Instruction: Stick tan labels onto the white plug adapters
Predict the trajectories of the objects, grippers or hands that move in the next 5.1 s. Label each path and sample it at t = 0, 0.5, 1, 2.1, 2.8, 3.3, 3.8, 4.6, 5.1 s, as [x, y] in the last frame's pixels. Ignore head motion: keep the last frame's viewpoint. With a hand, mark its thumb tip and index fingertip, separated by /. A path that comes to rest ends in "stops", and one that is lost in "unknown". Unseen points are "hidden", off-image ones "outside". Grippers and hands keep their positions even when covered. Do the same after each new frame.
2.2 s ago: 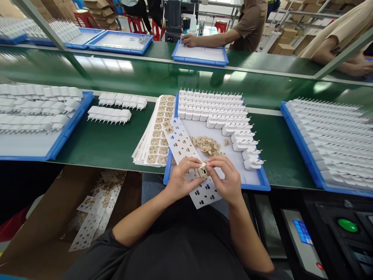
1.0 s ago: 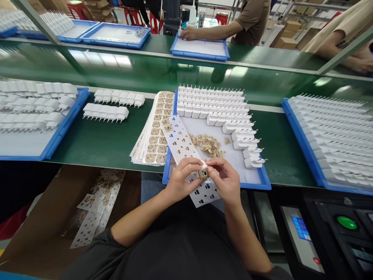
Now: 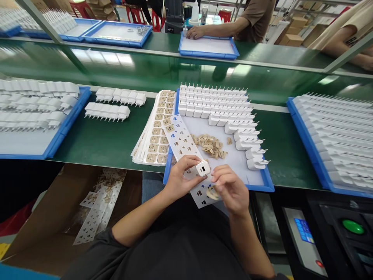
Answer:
white plug adapter: [202, 168] [198, 166] [134, 115] stops
nearly empty label sheet: [186, 152] [186, 152] [186, 152] [198, 168] [200, 177] [204, 192] [199, 178] [205, 175] [197, 187]
tan label: [170, 128] [170, 128] [170, 128] [170, 128] [170, 128] [194, 166] [221, 183] [239, 192] [241, 193]
tan label: [167, 121] [167, 121] [167, 121] [167, 121] [167, 121] [167, 121] hidden hidden [197, 170]
left hand: [205, 176]/[200, 165] [204, 176]/[196, 161] [138, 117]/[134, 112] [177, 128]/[171, 117] [187, 154]/[186, 142] [197, 174]/[196, 165] [183, 148]/[181, 158] [195, 158]/[190, 167] [199, 166]/[199, 172]
right hand: [216, 181]/[215, 183] [202, 173]/[199, 165] [199, 172]/[196, 166] [216, 173]/[210, 171] [216, 162]/[213, 155] [202, 166]/[200, 161] [230, 180]/[228, 181] [243, 183]/[245, 180] [205, 169]/[201, 167]

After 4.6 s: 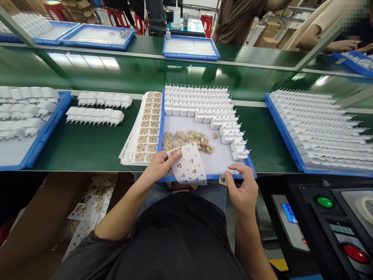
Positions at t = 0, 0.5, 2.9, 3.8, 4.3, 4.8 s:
white plug adapter: [227, 139] [227, 139] [227, 139] [226, 132] [190, 157] [180, 163]
nearly empty label sheet: [188, 166] [181, 175] [70, 229] stops
tan label: hidden [186, 164] hidden hidden [196, 182] [184, 176]
left hand: [181, 152]/[178, 163] [185, 159]/[186, 166] [91, 206]/[92, 207] [228, 140]/[231, 132] [191, 167]/[187, 148] [182, 171]/[183, 154]
right hand: [227, 172]/[228, 168] [191, 161]/[187, 160] [189, 178]/[190, 175] [251, 183]/[250, 182] [208, 179]/[206, 180] [186, 172]/[187, 173]

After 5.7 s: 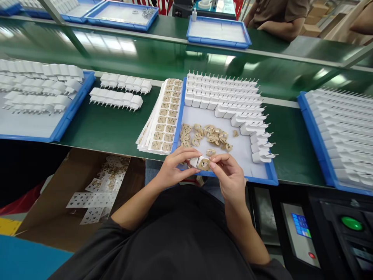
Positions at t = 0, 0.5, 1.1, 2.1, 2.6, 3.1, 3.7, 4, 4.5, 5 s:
white plug adapter: [197, 162] [197, 162] [199, 158] [200, 162] [197, 159] [199, 161] [198, 161] [199, 162] [198, 160] [160, 139]
tan label: [204, 164] [203, 163] [198, 165] [199, 167] [197, 166] [199, 165] [200, 166] [200, 167] [199, 171] hidden
left hand: [200, 171]/[203, 156] [199, 171]/[202, 156] [198, 168]/[196, 159] [199, 173]/[195, 161] [199, 169]/[196, 161] [199, 169]/[196, 162] [199, 170]/[196, 163] [199, 170]/[197, 164] [197, 169]/[193, 157] [160, 142]/[158, 130]
right hand: [211, 163]/[212, 163] [210, 162]/[211, 163] [205, 161]/[206, 155] [205, 165]/[203, 165] [202, 161]/[203, 159] [205, 160]/[202, 158] [205, 159]/[202, 157] [206, 157]/[202, 158] [205, 177]/[203, 179] [209, 153]/[207, 143]

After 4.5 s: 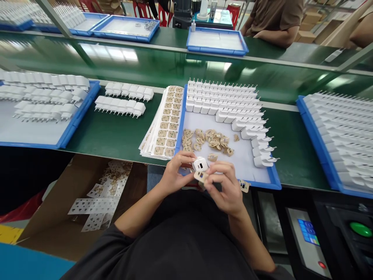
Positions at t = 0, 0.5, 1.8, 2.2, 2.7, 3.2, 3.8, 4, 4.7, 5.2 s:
white plug adapter: [200, 165] [165, 145] [148, 109] stops
white plug adapter: [263, 162] [263, 162] [263, 162] [263, 162] [266, 165] [215, 168] [208, 168] stops
tan label: [244, 187] [244, 187] [244, 187] [244, 187] [235, 187] [221, 185] [215, 170] [214, 170] [213, 171] [209, 169]
left hand: [199, 174]/[195, 162] [162, 148]/[160, 136] [211, 136]/[213, 131] [253, 156]/[275, 148] [260, 168]/[272, 164] [212, 173]/[213, 160] [207, 174]/[210, 162] [207, 175]/[210, 163] [206, 173]/[210, 163] [205, 172]/[208, 162]
right hand: [207, 182]/[206, 184] [211, 158]/[208, 148] [257, 190]/[254, 184] [252, 189]/[248, 188] [256, 199]/[252, 199] [229, 179]/[229, 180] [222, 166]/[222, 166] [221, 166]/[222, 167] [220, 166]/[220, 167] [215, 167]/[218, 163]

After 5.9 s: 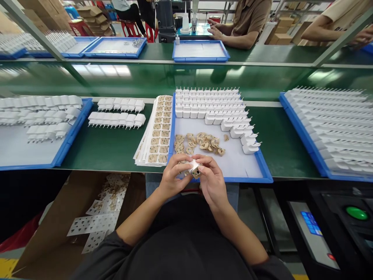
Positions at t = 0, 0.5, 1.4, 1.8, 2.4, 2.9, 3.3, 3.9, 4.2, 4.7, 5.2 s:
white plug adapter: [194, 166] [195, 168] [132, 139] [88, 133] stops
full sheet of tan labels: [161, 129] [161, 129] [161, 129] [161, 129] [161, 129] [160, 128] [159, 129] [158, 124] [156, 124] [151, 124] [185, 158]
left hand: [193, 171]/[193, 168] [195, 174]/[191, 166] [134, 142]/[128, 133] [92, 133]/[80, 127] [160, 165]/[165, 155] [153, 155]/[157, 154] [151, 148]/[152, 152] [145, 141]/[148, 143] [142, 138]/[145, 138] [127, 138]/[131, 136] [201, 204]/[209, 201]
right hand: [199, 166]/[198, 164] [201, 166]/[197, 158] [215, 155]/[214, 151] [213, 157]/[212, 154] [212, 158]/[210, 156] [212, 159]/[210, 157] [213, 159]/[210, 157] [212, 159]/[210, 157] [212, 159]/[210, 157] [212, 159]/[210, 156] [202, 164]/[199, 156]

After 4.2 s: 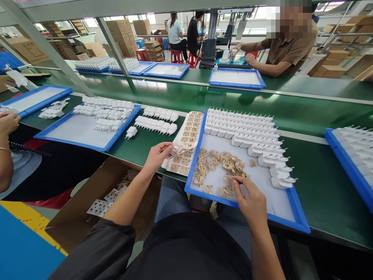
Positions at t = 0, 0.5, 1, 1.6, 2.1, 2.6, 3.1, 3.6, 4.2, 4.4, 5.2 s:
white plug adapter: [282, 183] [282, 183] [282, 183] [282, 183] [282, 183] [282, 183] [285, 181] [239, 178] [212, 177] stops
full sheet of tan labels: [188, 136] [185, 135] [209, 172] [208, 167] [212, 165] [217, 164] [214, 170] stops
tan label: hidden hidden hidden hidden [215, 200] [246, 208] [256, 219] [245, 208] [219, 186] [216, 180] [214, 179]
left hand: [175, 145]/[174, 145] [165, 142]/[166, 141] [218, 226]/[227, 225] [210, 205]/[216, 193] [211, 198]/[217, 191] [222, 194]/[223, 186] [281, 181]/[302, 189] [238, 187]/[237, 170] [212, 185]/[211, 171] [213, 187]/[212, 173] [212, 188]/[213, 172]
right hand: [235, 182]/[232, 179] [235, 182]/[232, 179] [223, 184]/[221, 175] [222, 173]/[217, 167] [220, 198]/[218, 197] [256, 210]/[255, 210] [269, 221]/[265, 221] [257, 208]/[253, 208] [225, 183]/[225, 183] [223, 178]/[223, 178] [221, 177]/[221, 177]

